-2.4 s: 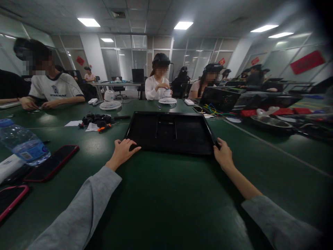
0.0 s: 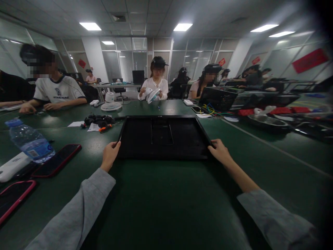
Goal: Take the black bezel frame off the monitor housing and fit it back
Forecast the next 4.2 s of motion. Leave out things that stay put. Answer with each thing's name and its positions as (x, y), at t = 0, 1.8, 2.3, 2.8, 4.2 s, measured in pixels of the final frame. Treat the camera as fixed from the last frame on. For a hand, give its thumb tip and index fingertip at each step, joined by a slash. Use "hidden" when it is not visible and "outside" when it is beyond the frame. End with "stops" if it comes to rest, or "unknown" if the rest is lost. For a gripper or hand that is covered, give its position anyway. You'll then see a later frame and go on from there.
black rectangular bezel frame: (162, 135) hidden (240, 130) (241, 110) (160, 139)
black monitor housing: (162, 137) hidden (239, 133) stops

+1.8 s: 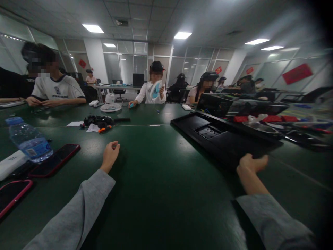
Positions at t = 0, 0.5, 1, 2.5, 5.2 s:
black rectangular bezel frame: hidden (236, 136) (237, 118) (160, 142) (162, 129)
left hand: (119, 144)/(117, 142) (119, 144)/(118, 142) (119, 145)/(118, 142) (121, 147)/(120, 145) (130, 153)/(125, 150)

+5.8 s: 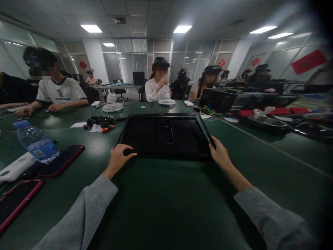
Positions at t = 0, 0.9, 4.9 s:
black rectangular bezel frame: (164, 134) (165, 136) (255, 118)
black monitor housing: (164, 135) (165, 137) (243, 135)
left hand: (135, 153)/(132, 149) (124, 146)/(121, 141) (118, 144)/(118, 142)
right hand: (209, 144)/(209, 135) (208, 145)/(208, 137) (263, 142)/(302, 138)

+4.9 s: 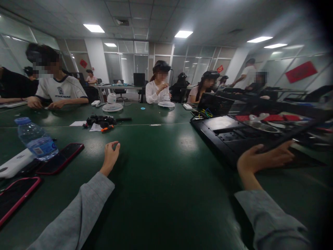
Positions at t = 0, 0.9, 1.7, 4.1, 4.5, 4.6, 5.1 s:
black rectangular bezel frame: (250, 124) (163, 139) (163, 143) (175, 129) (168, 124) (170, 125) (168, 133)
black monitor housing: (238, 139) (238, 139) (238, 139) hidden (208, 139) (193, 135) (165, 136)
left hand: (118, 144)/(118, 142) (123, 145)/(122, 143) (121, 147)/(121, 143) (136, 151)/(134, 151) (136, 148)/(132, 147) (137, 149)/(133, 148) (139, 152)/(135, 149)
right hand: (256, 147)/(292, 144) (207, 143)/(211, 136) (203, 154)/(200, 144) unknown

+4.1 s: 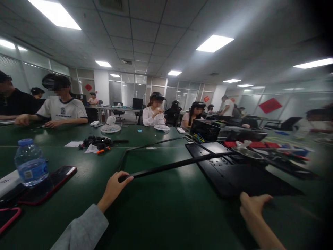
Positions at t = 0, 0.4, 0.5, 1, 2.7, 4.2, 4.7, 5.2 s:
black rectangular bezel frame: (169, 154) (163, 149) (165, 150) (163, 158) (161, 166) (209, 157) hidden hidden
black monitor housing: hidden (201, 165) (187, 161) (160, 161) (160, 167) (208, 160) (215, 162) (223, 164)
left hand: (132, 177)/(129, 176) (132, 173)/(128, 172) (133, 174)/(129, 172) (135, 177)/(131, 174) (118, 170)/(115, 168) (121, 168)/(119, 166) stops

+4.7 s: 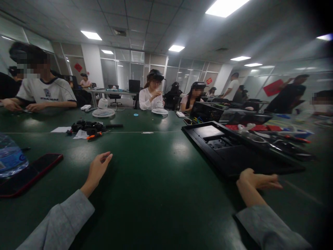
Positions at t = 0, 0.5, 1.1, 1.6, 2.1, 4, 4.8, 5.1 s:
black rectangular bezel frame: hidden hidden (163, 141) (155, 151) (155, 153) (156, 133) (160, 143) (160, 143)
black monitor housing: (216, 146) (227, 148) (227, 148) (227, 148) (227, 148) (195, 146) (160, 145) (159, 146)
left hand: (112, 154)/(110, 153) (112, 154)/(110, 152) (113, 153)/(109, 146) (111, 158)/(110, 150) (111, 159)/(109, 153) (120, 159)/(117, 158) (126, 164)/(123, 159) (128, 167)/(129, 161)

